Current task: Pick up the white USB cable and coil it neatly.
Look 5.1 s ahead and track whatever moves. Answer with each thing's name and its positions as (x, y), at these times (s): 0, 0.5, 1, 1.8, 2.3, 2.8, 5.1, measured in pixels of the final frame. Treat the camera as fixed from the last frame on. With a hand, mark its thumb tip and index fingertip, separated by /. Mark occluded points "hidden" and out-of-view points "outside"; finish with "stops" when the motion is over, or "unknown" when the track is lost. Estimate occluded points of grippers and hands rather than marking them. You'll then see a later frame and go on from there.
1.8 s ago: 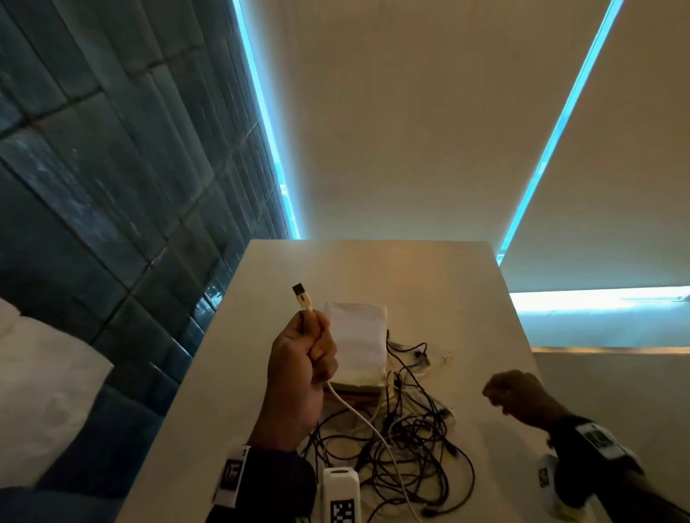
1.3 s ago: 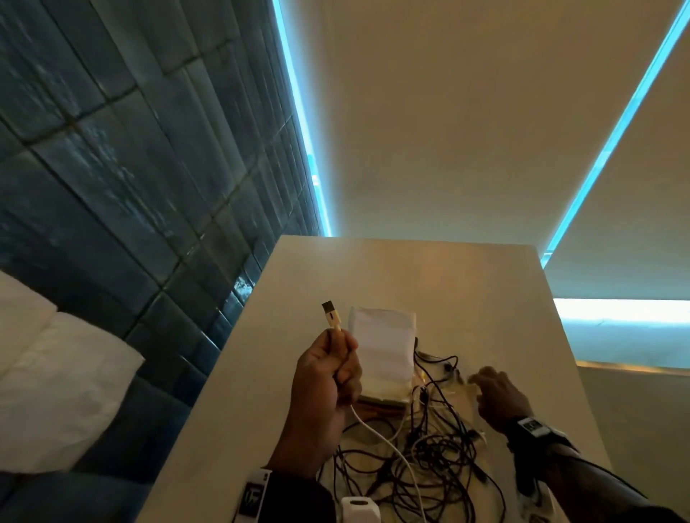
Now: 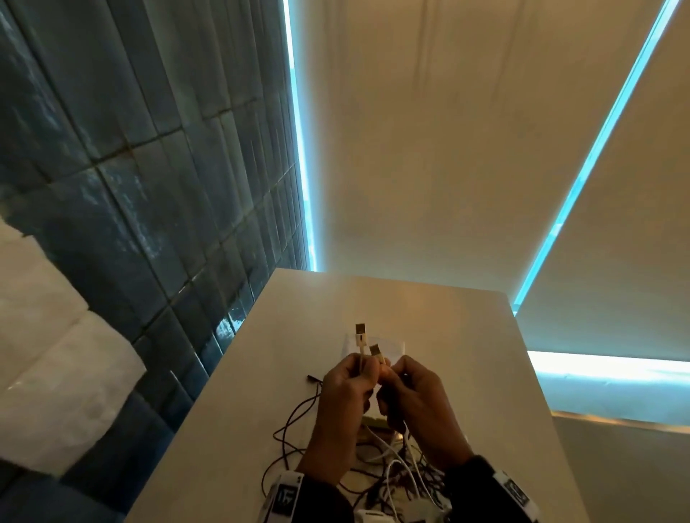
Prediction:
white data cable: (371, 431) (328, 337) (355, 420) (358, 436) (374, 413) (359, 417) (453, 454)
white USB cable: (403, 426) (366, 377) (359, 402) (378, 354) (375, 389) (366, 404) (462, 464)
left hand: (372, 355)/(388, 363) (344, 344)/(362, 363) (324, 344)/(334, 358) (345, 351)/(361, 367) (339, 336)/(349, 348) (322, 333)/(332, 350) (439, 375)/(458, 382)
right hand: (382, 368)/(381, 384) (370, 380)/(370, 404) (368, 407)/(372, 429) (389, 361)/(384, 374) (386, 395)/(379, 421) (385, 419)/(388, 447) (573, 495)/(512, 458)

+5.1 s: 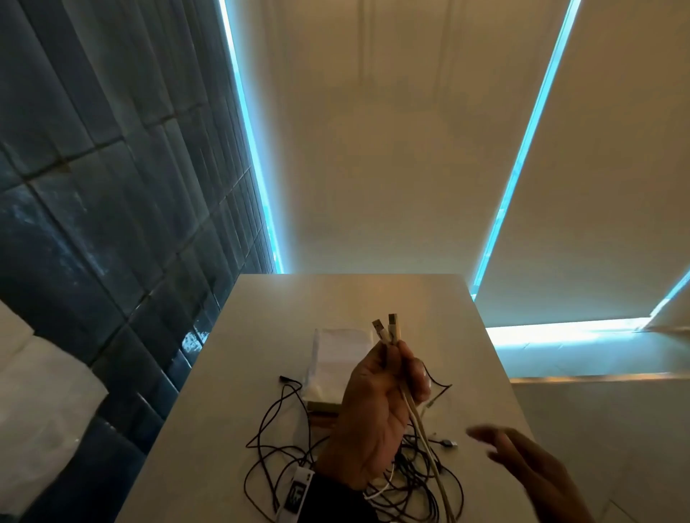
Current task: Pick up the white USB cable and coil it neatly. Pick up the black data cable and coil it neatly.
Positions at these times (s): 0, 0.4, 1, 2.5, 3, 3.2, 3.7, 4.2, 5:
white data cable: (412, 415) (412, 411) (377, 405) (347, 415) (351, 409) (344, 397) (334, 386) (327, 393) (327, 391)
white USB cable: (418, 421) (423, 418) (384, 409) (352, 419) (357, 415) (349, 403) (341, 393) (335, 399) (333, 397)
black data cable: (437, 441) (437, 441) (437, 441) (357, 357) (349, 348) (344, 354) (340, 371) (342, 383) (331, 349)
left hand: (395, 348)/(411, 351) (363, 331)/(371, 340) (349, 325)/(356, 331) (343, 337)/(354, 340) (339, 328)/(354, 345) (324, 327)/(341, 341) (304, 315)/(314, 327) (288, 313)/(302, 329) (301, 326)/(316, 339)
right hand: (510, 430)/(465, 412) (462, 450)/(475, 484) (464, 448)/(460, 447) (353, 352)/(358, 362) (354, 351)/(350, 361) (351, 356)/(350, 372) (348, 383)/(364, 407) (364, 400)/(368, 424) (341, 370)/(347, 393)

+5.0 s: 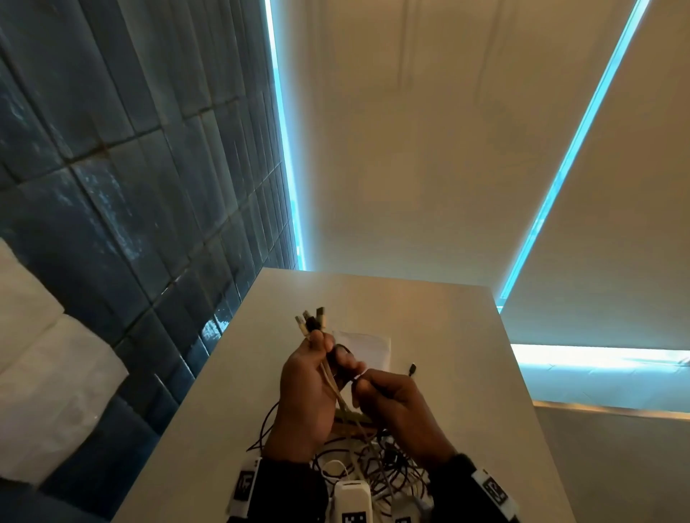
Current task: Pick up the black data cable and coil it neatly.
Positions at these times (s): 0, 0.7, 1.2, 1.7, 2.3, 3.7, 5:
white data cable: (341, 402) (328, 404) (308, 411) (325, 400) (316, 395) (318, 395) (361, 406)
white USB cable: (347, 410) (335, 414) (315, 421) (335, 403) (324, 409) (317, 411) (373, 414)
black data cable: (349, 360) (337, 379) (334, 387) (334, 371) (348, 364) (424, 408) (364, 399)
left hand: (319, 331)/(334, 347) (292, 312)/(304, 331) (282, 316)/(293, 336) (306, 328)/(318, 342) (268, 303)/(281, 319) (278, 303)/(286, 321) (304, 296)/(313, 315)
right hand: (358, 382)/(361, 407) (356, 400)/(364, 422) (377, 387)/(374, 403) (350, 379)/(347, 396) (371, 421)/(374, 445) (580, 472)/(589, 481) unknown

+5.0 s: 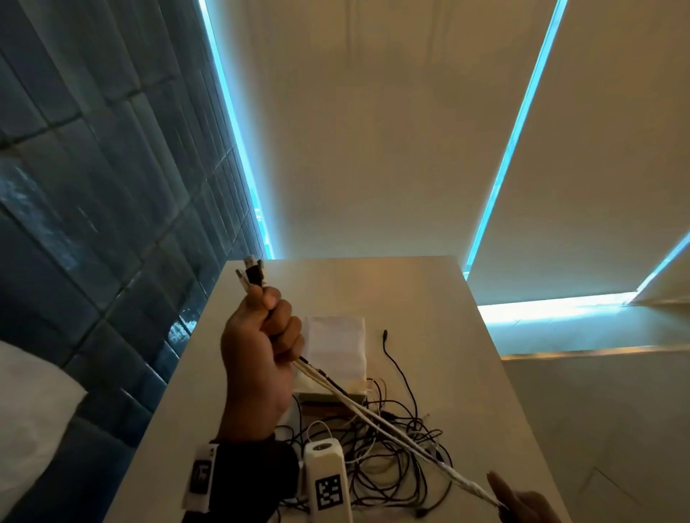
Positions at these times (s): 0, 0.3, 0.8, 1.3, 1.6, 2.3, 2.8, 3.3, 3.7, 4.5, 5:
white data cable: (334, 393) (348, 403) (401, 399) (348, 403) (349, 404) (339, 409) (324, 330) (327, 393) (311, 414) (303, 412) (300, 417)
white USB cable: (347, 399) (359, 409) (406, 409) (356, 410) (357, 410) (348, 414) (319, 321) (332, 404) (320, 421) (312, 424) (309, 427)
black data cable: (336, 386) (336, 385) (402, 381) (321, 323) (319, 328) (314, 333) (333, 322) (302, 322) (269, 319) (278, 325) (252, 319)
black data cable: (408, 386) (408, 386) (408, 386) (408, 386) (408, 386) (386, 336) (352, 362) (339, 375) (330, 393) (317, 345) (313, 386)
left hand: (265, 289)/(275, 308) (278, 299)/(318, 314) (389, 335)/(396, 345) (326, 335)/(332, 345) (320, 338)/(331, 350) (315, 343)/(329, 352) (341, 331)/(355, 340) (313, 328)/(323, 346) (280, 327)/(289, 344) (286, 330)/(308, 338) (266, 326)/(277, 346)

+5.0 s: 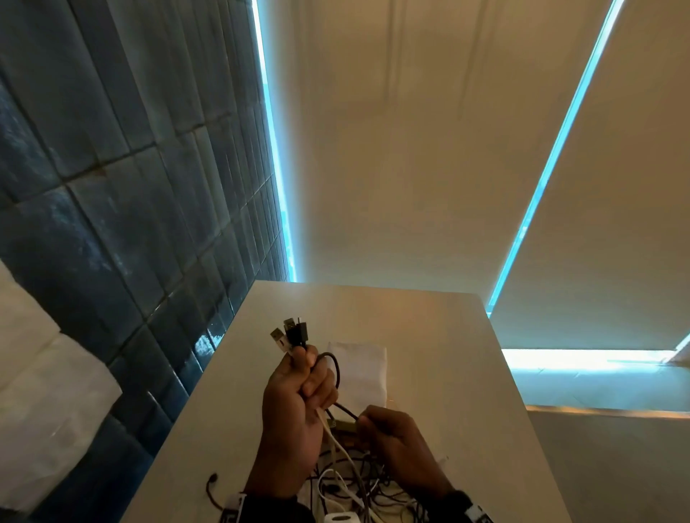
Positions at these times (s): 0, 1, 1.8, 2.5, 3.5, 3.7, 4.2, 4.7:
white data cable: (331, 436) (320, 434) (332, 436) (318, 434) (327, 419) (325, 422) stops
white USB cable: (340, 446) (328, 445) (340, 447) (326, 446) (332, 432) (332, 436) stops
black data cable: (294, 336) (297, 336) (298, 332) (288, 331) (295, 326) (292, 325) (278, 321) (295, 326)
black data cable: (343, 408) (336, 344) (336, 371) (321, 367) (333, 362) (334, 362) (321, 358) (333, 341)
left hand: (305, 345)/(314, 365) (304, 344)/(318, 361) (306, 342)/(316, 363) (295, 338)/(305, 360) (306, 336)/(315, 352) (303, 335)/(312, 352) (288, 331)/(297, 349) (303, 334)/(320, 347)
right hand: (356, 417)/(363, 441) (356, 361)/(355, 384) (351, 410)/(359, 431) (368, 412)/(369, 430) (343, 393)/(347, 413) (350, 405)/(356, 423) (357, 416)/(360, 431) (364, 352)/(360, 370)

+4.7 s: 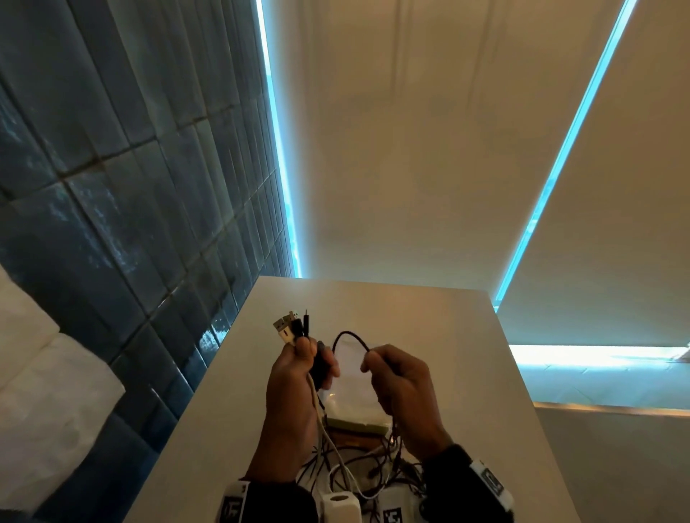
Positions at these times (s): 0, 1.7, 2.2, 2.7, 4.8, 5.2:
white data cable: (322, 427) (343, 430) (296, 418) (350, 421) (417, 457) (429, 448)
white USB cable: (330, 442) (350, 443) (305, 427) (359, 435) (425, 467) (434, 459)
black data cable: (298, 328) (349, 407) (288, 381) (358, 402) (426, 460) (434, 446)
black data cable: (336, 343) (358, 368) (383, 385) (393, 404) (440, 484) (440, 461)
left hand: (305, 335)/(323, 349) (326, 335)/(336, 355) (263, 316)/(279, 329) (322, 317)/(328, 337) (371, 347)/(402, 360) (407, 366)/(415, 378)
right hand: (369, 354)/(365, 373) (447, 418)/(452, 436) (643, 453)/(638, 459) (530, 445)/(536, 438) unknown

